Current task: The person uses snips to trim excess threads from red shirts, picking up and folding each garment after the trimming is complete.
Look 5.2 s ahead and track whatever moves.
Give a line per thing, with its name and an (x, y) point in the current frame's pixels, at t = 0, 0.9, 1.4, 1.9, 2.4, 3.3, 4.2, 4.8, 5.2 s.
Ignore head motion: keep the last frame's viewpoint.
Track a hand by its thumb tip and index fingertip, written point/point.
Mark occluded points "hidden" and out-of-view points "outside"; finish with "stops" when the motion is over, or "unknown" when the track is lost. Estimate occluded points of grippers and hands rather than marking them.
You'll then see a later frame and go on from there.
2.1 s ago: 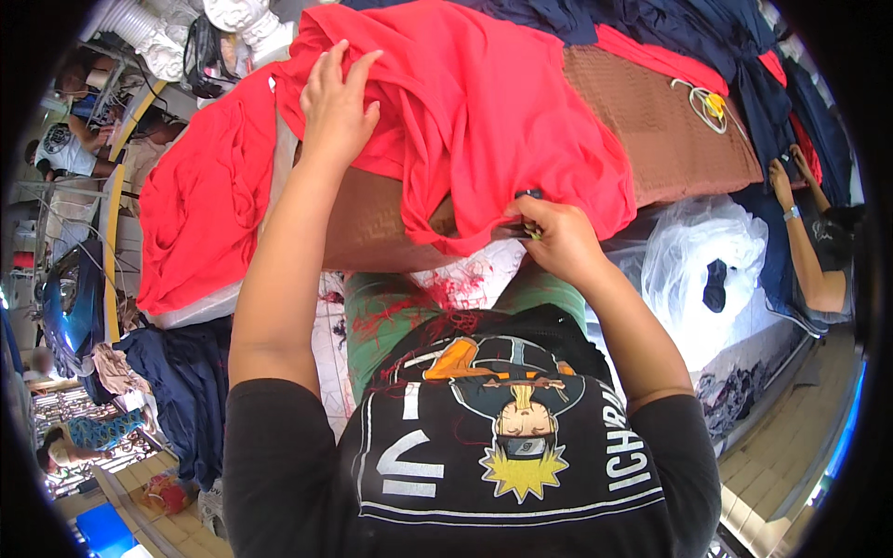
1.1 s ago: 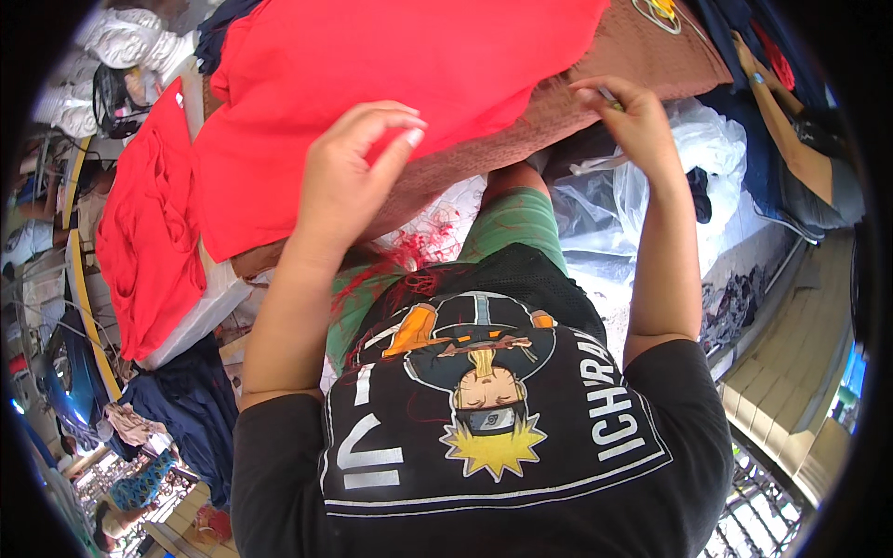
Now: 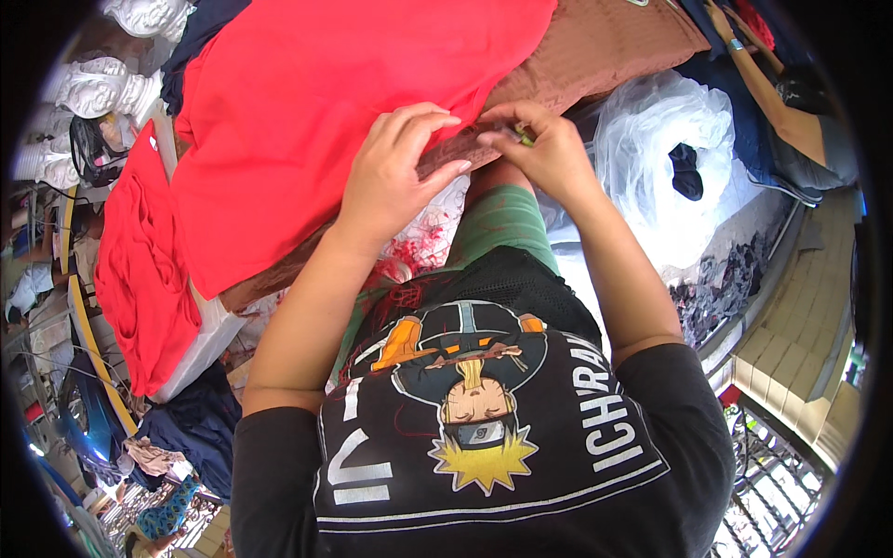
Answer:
red shirt: (335, 112) (337, 117) (335, 113) (334, 107) (333, 93) (326, 111) (319, 98) (322, 41) (316, 36)
yellow-handled thread snips: (522, 134) (529, 108) (524, 126) (519, 132) (542, 135) (479, 141) (562, 89) (413, 99) (410, 80)
left hand: (455, 157)/(452, 118) (476, 119)/(475, 110) (479, 104)/(465, 111) (480, 107)/(468, 113) (398, 161)/(413, 147) (431, 137)/(424, 133) (438, 104)/(436, 88) (406, 84)/(359, 54) (260, 66)/(250, 52)
right hand: (488, 139)/(489, 115) (496, 106)/(510, 96) (499, 132)/(508, 124) (488, 133)/(502, 122) (517, 138)/(518, 111) (463, 149)/(468, 133) (522, 78)/(533, 51) (427, 106)/(413, 72) (404, 86)/(392, 62)

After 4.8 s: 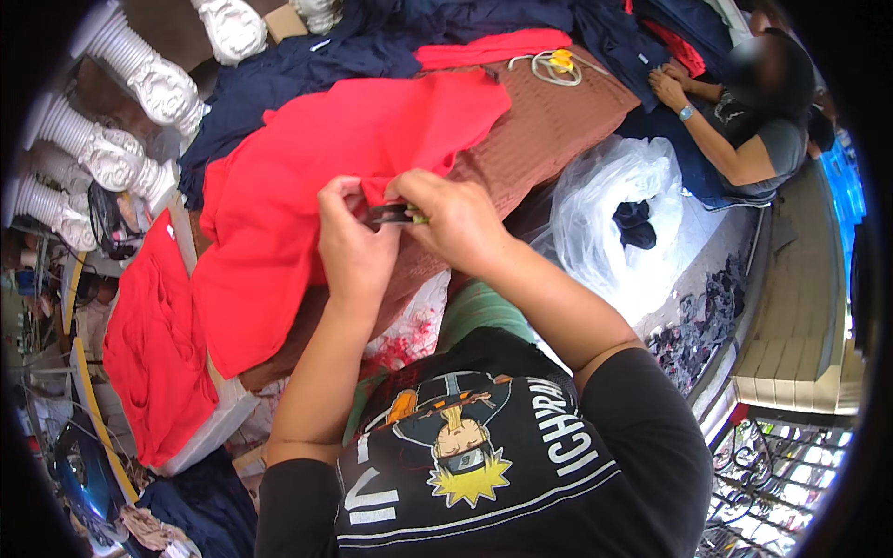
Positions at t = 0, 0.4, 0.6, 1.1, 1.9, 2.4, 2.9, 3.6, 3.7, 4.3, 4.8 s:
red shirt: (328, 167) (325, 165) (295, 201) (296, 225) (295, 221) (301, 211) (315, 198) (269, 207) (281, 206) (281, 206) (296, 200)
yellow-handled thread snips: (398, 215) (393, 200) (432, 125) (395, 229) (384, 244) (377, 247) (395, 240) (427, 139) (432, 124) (516, 94) (519, 101)
left hand: (391, 202)/(356, 180) (286, 186)/(279, 174) (341, 251)/(349, 234) (356, 264)/(363, 233) (370, 250)/(368, 236) (351, 240)/(362, 232) (360, 240)/(370, 236) (149, 254)/(138, 248) (143, 254)/(133, 252) (323, 204)/(299, 173) (302, 146)/(294, 134)
right hand: (408, 219)/(396, 194) (390, 204)/(380, 185) (404, 130)/(396, 120) (375, 238)/(362, 220) (382, 244)/(377, 225) (391, 252)/(390, 233) (405, 245)/(401, 226) outside (465, 92)/(433, 86) (513, 102)/(512, 84) (465, 122)/(445, 106)

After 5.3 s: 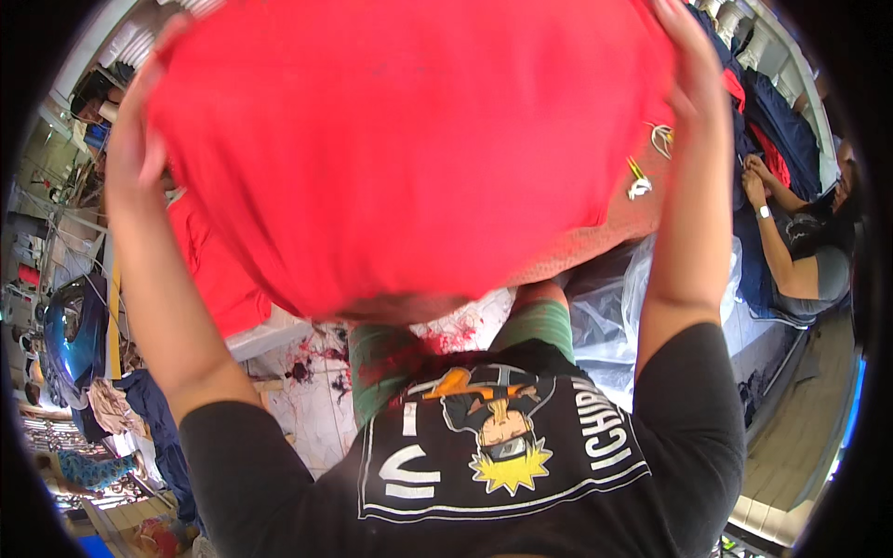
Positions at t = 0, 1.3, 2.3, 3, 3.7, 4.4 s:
red shirt: (405, 139) (148, 191) (216, 247) stops
red shirt: (506, 102) (506, 102) (431, 137) (488, 96) (453, 182) (442, 188)
left hand: (147, 75)/(181, 62) (62, 290)/(64, 282) (488, 78)/(484, 69) (521, 88)/(528, 69) (378, 129)/(388, 112) (449, 164)/(414, 127)
right hand: (676, 11)/outside (206, 157)/(213, 150) (466, 134)/(461, 93) (541, 192)/(548, 154) (532, 181)/(539, 172) (534, 77)/(510, 85)

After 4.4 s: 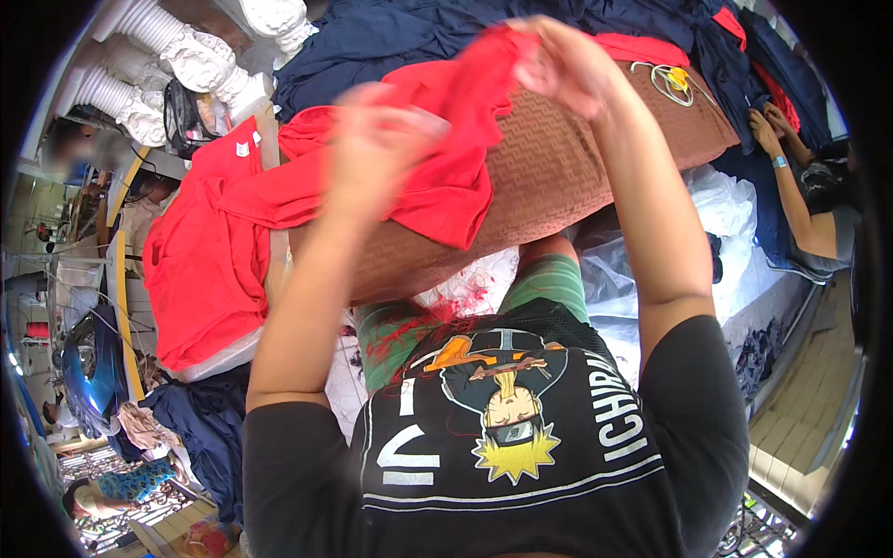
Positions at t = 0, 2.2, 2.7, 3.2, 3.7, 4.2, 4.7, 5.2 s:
yellow-handled thread snips: hidden hidden (629, 101) (646, 101) (438, 180) (468, 173) (422, 171) (401, 201)
red shirt: (426, 153) (450, 156) (453, 140) stops
left hand: (428, 126)/(387, 89) (130, 19)/(140, 9) (361, 129)/(361, 117) (311, 163)/(309, 154) (388, 196)/(367, 180) (380, 198)/(377, 197) (373, 203)/(371, 188) (383, 201)/(378, 197)

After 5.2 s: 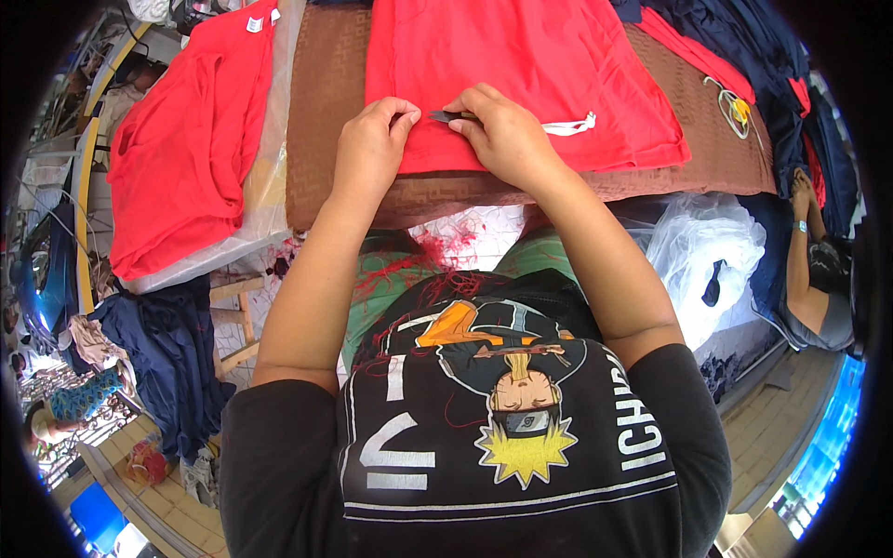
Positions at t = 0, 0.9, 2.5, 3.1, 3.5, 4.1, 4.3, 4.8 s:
yellow-handled thread snips: (455, 117) (457, 123) (649, 98) (495, 128) (497, 132) (496, 146) stops
red shirt: (509, 73) (509, 73) (496, 89) (500, 95) stops
left hand: (414, 114)/(408, 109) (406, 119)/(399, 116) (357, 117)/(354, 107) (451, 131)/(452, 121) (457, 161)/(449, 160) (448, 150)/(446, 140) (462, 152)/(462, 138) (455, 142)/(448, 138)
right hand: (455, 121)/(456, 112) (457, 126)/(457, 115) (623, 82)/(646, 79) (490, 132)/(494, 124) (496, 134)/(502, 121) (497, 148)/(500, 134) stops

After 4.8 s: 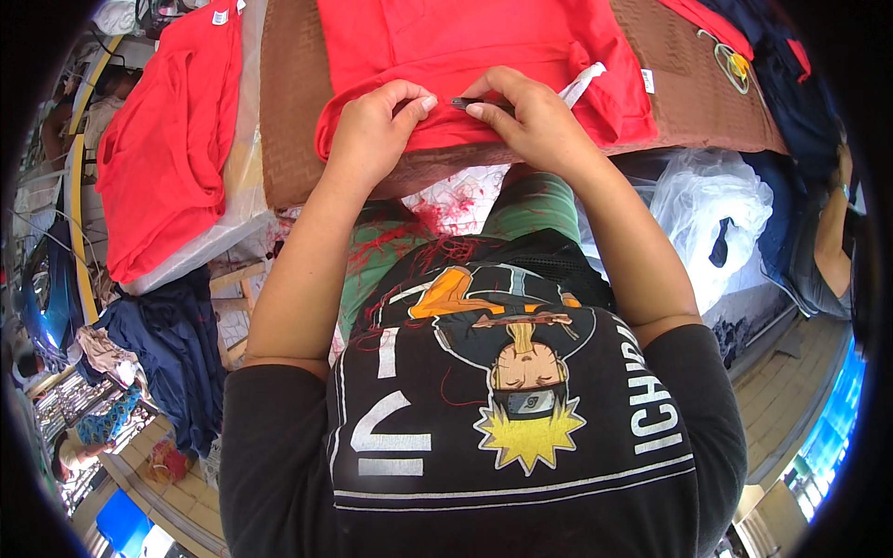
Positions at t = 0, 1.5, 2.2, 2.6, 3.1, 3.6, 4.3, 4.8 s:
yellow-handled thread snips: (474, 105) hidden hidden hidden (661, 125) (624, 119) (633, 138) (641, 134)
red shirt: (474, 59) (489, 16) (451, 39) (483, 45) (465, 42) (473, 41) (469, 45) (478, 39)
left hand: (431, 103)/(424, 101) (329, 176)/(363, 102) (215, 91)/(202, 89) (489, 51)/(495, 31) (592, 98)/(599, 87) (603, 88)/(595, 85) (609, 128)/(604, 109) (605, 103)/(595, 93)
right hand: (474, 106)/(476, 93) (824, 137)/(824, 120) unknown

